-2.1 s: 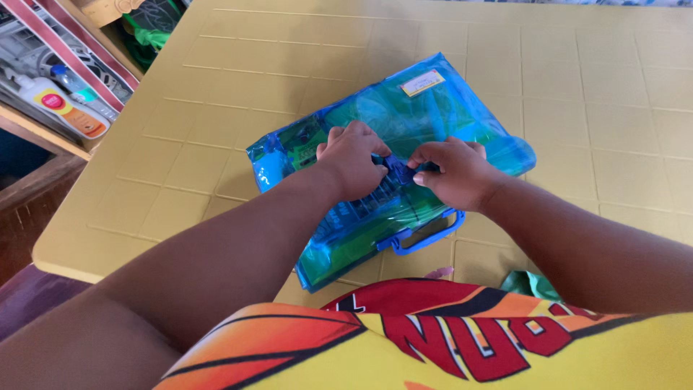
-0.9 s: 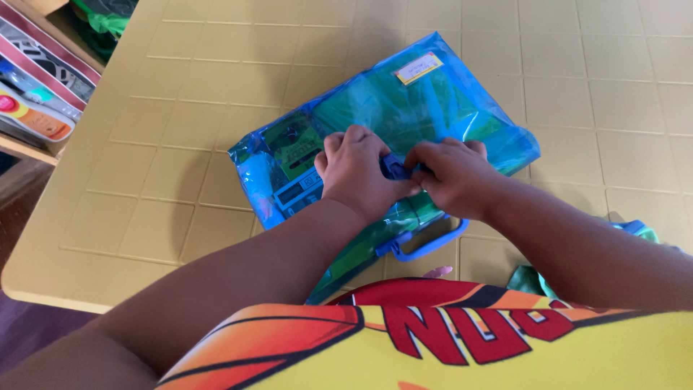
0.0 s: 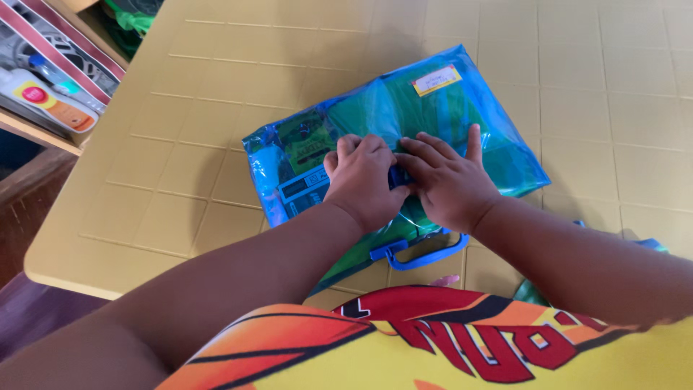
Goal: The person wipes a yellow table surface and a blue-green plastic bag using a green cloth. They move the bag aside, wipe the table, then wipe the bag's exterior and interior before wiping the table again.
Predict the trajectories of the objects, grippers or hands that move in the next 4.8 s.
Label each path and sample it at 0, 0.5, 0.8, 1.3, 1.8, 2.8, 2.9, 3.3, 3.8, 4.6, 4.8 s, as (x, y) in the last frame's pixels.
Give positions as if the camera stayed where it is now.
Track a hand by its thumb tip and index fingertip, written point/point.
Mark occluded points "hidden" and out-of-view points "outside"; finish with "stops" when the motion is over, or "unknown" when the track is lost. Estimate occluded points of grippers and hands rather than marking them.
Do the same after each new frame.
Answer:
translucent blue-green plastic document bag with blue handle: (392, 163) (372, 163) (367, 172) (371, 224) stops
green cloth with blue trim: (574, 271) (574, 271) (568, 280) (688, 284) outside hidden outside hidden hidden outside outside
left hand: (407, 196)/(394, 165) (390, 187)/(380, 156) (378, 187)/(371, 161) (549, 186)/(561, 192) (485, 187)/(526, 212) outside/(26, 263) outside outside outside (135, 281)/(131, 270) (189, 246)/(177, 250)
right hand: (415, 188)/(397, 159) (459, 180)/(459, 155) (551, 265)/(549, 213) outside/(655, 69) (568, 141)/(472, 168) (389, 148)/(342, 138) (311, 236)/(271, 258) (242, 330)/(188, 284) (226, 335)/(208, 335) (385, 195)/(359, 163) (431, 201)/(420, 184)

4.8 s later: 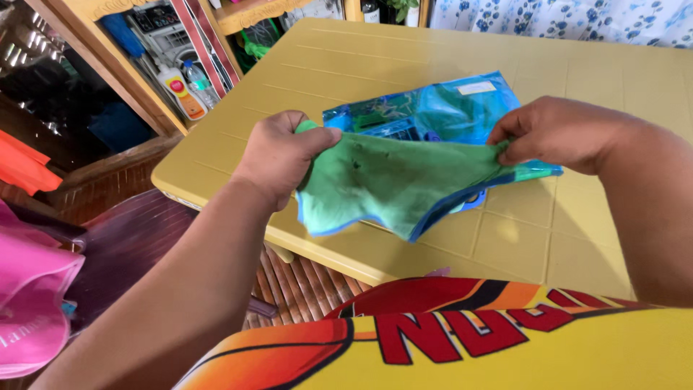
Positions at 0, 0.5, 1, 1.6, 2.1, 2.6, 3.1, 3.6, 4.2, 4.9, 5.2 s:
translucent blue-green plastic document bag with blue handle: (435, 132) (435, 132) (435, 132) (435, 132) (435, 132) (435, 132) (464, 153) (472, 135) (479, 120) (462, 116) (462, 116)
green cloth with blue trim: (395, 179) (450, 160) (461, 106) (528, 126) (428, 139) (594, 164) outside (607, 238) (674, 231) (664, 260) (601, 257)
left hand: (334, 135)/(318, 145) (444, 86)/(457, 89) (398, 178)/(381, 137) (407, 180)/(389, 132) (401, 198)/(389, 135) (401, 197)/(389, 135) (474, 169)/(462, 122) (488, 206)/(497, 152) (456, 191)/(475, 138) (458, 200)/(478, 142) (460, 205)/(478, 145)
right hand: (505, 161)/(496, 150) (442, 153)/(444, 90) (465, 73)/(456, 77) (508, 116)/(518, 105) (408, 140)/(411, 122) (573, 145)/(596, 125) (665, 247)/outside (563, 244)/(576, 210) (631, 231)/(665, 204) (640, 270)/(660, 243) (572, 266)/(597, 239)

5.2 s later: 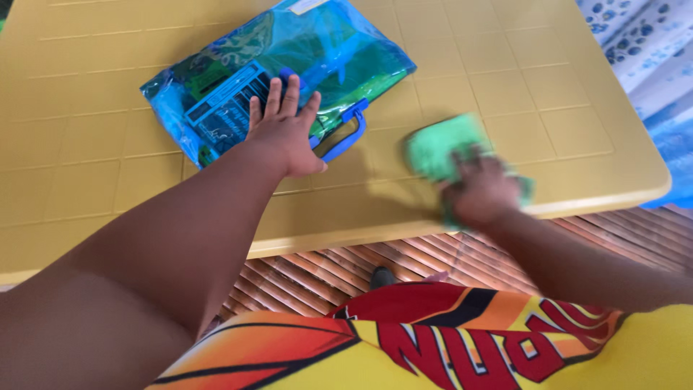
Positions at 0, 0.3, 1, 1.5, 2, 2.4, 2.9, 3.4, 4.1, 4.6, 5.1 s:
green cloth with blue trim: (460, 165) (478, 180) (436, 178) (515, 109) (507, 115) (424, 125) (523, 110) (423, 161) (435, 158) (526, 45) (500, 12)
left hand: (321, 169)/(315, 93) (323, 168)/(317, 95) (367, 234)/(355, 166) (348, 226)/(316, 154) (335, 236)/(307, 151) (332, 236)/(306, 151) (325, 236)/(300, 153) (331, 236)/(304, 152) (392, 163)/(373, 121) (417, 102)/(390, 61) (474, 29)/outside
right hand: (440, 183)/(454, 149) (484, 212)/(479, 176) (441, 203)/(426, 172) (522, 124)/(515, 97) (507, 143)/(502, 113) (449, 150)/(428, 128) (527, 125)/(521, 102) (435, 183)/(419, 155) (425, 195)/(403, 164) (512, 70)/(504, 43) (490, 41)/(468, 25)

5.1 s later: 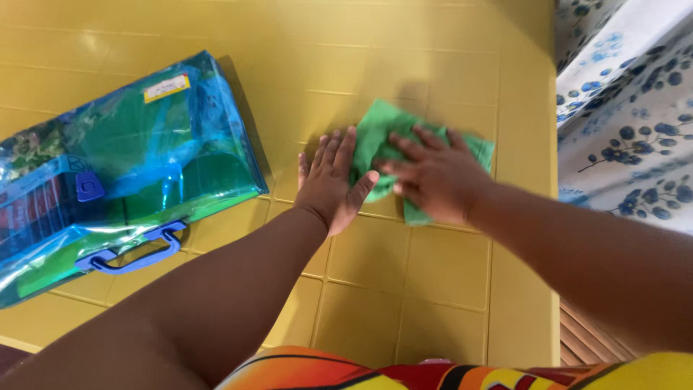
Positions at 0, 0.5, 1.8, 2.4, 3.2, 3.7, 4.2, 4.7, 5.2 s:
green cloth with blue trim: (414, 157) (419, 86) (479, 45) (440, 201) (385, 301) (350, 235) (382, 240) (324, 264) (387, 229)
left hand: (376, 175)/(348, 128) (388, 165)/(367, 124) (371, 168)/(357, 128) (363, 192)/(354, 148) (279, 323)/(284, 257) (244, 300)/(248, 267) (245, 305)/(245, 268) (252, 309)/(248, 270) (242, 286)/(238, 247)
right hand: (395, 191)/(377, 164) (408, 111)/(396, 89) (454, 66)/(458, 37) (417, 233)/(413, 191) (393, 358)/(367, 313) (331, 275)/(331, 252) (373, 265)/(374, 231) (338, 289)/(323, 261) (400, 238)/(393, 196)

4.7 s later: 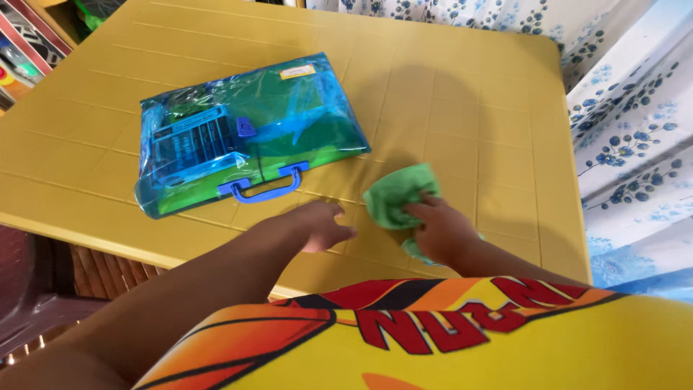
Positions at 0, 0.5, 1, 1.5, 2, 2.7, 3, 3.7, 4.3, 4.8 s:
translucent blue-green plastic document bag with blue handle: (249, 134) (249, 134) (249, 134) (249, 134) (249, 134) (249, 134) (312, 154) (327, 107) (350, 115) (346, 108)
green cloth with blue trim: (409, 206) (470, 174) (363, 230) (319, 212) (166, 243) (101, 195) (80, 199) (105, 152) (165, 119) (188, 186)
left hand: (358, 233)/(342, 208) (359, 205)/(341, 185) (382, 193)/(367, 164) (332, 250)/(341, 219) (176, 265)/(178, 240) (79, 170)/(96, 159) (53, 166)/(84, 148) (109, 109)/(136, 96) (172, 78)/(185, 77) (187, 123)/(168, 120)
right hand: (423, 226)/(407, 204) (482, 178)/(475, 146) (377, 212)/(372, 200) (394, 179)/(392, 177) (383, 175)/(382, 179) (290, 264)/(258, 230) (279, 223)/(287, 215) (269, 60)/(285, 63) (288, 5)/(289, 15) (289, 4)/(283, 24)

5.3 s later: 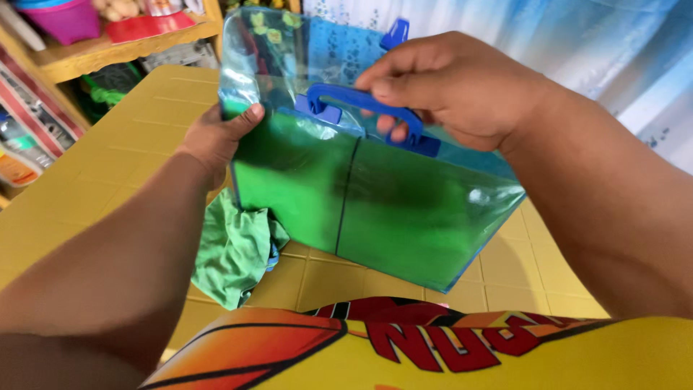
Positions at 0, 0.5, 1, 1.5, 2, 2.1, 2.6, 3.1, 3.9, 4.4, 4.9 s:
translucent blue-green plastic document bag with blue handle: (363, 163) (364, 179) (369, 189) (433, 188) (426, 227) (424, 227) (426, 226) (423, 224) (428, 229) stops
left hand: (260, 107)/(255, 98) (199, 87)/(236, 94) (207, 94)/(232, 101) (275, 152)/(298, 156) (305, 211)/(314, 211) (301, 209)/(305, 214) (312, 227)/(291, 200) (398, 259)/(397, 231) (366, 266)/(370, 244) (354, 228)/(360, 222) (407, 265)/(427, 214)
right hand: (379, 89)/(359, 89) (479, 137)/(462, 154) (463, 211)/(437, 240) (522, 191)/(504, 193) (511, 236)/(526, 209) (510, 237)/(523, 211) (433, 290)/(416, 262) (410, 270)/(417, 263) (414, 266)/(422, 267) (418, 272)/(438, 284) (419, 266)/(429, 277)

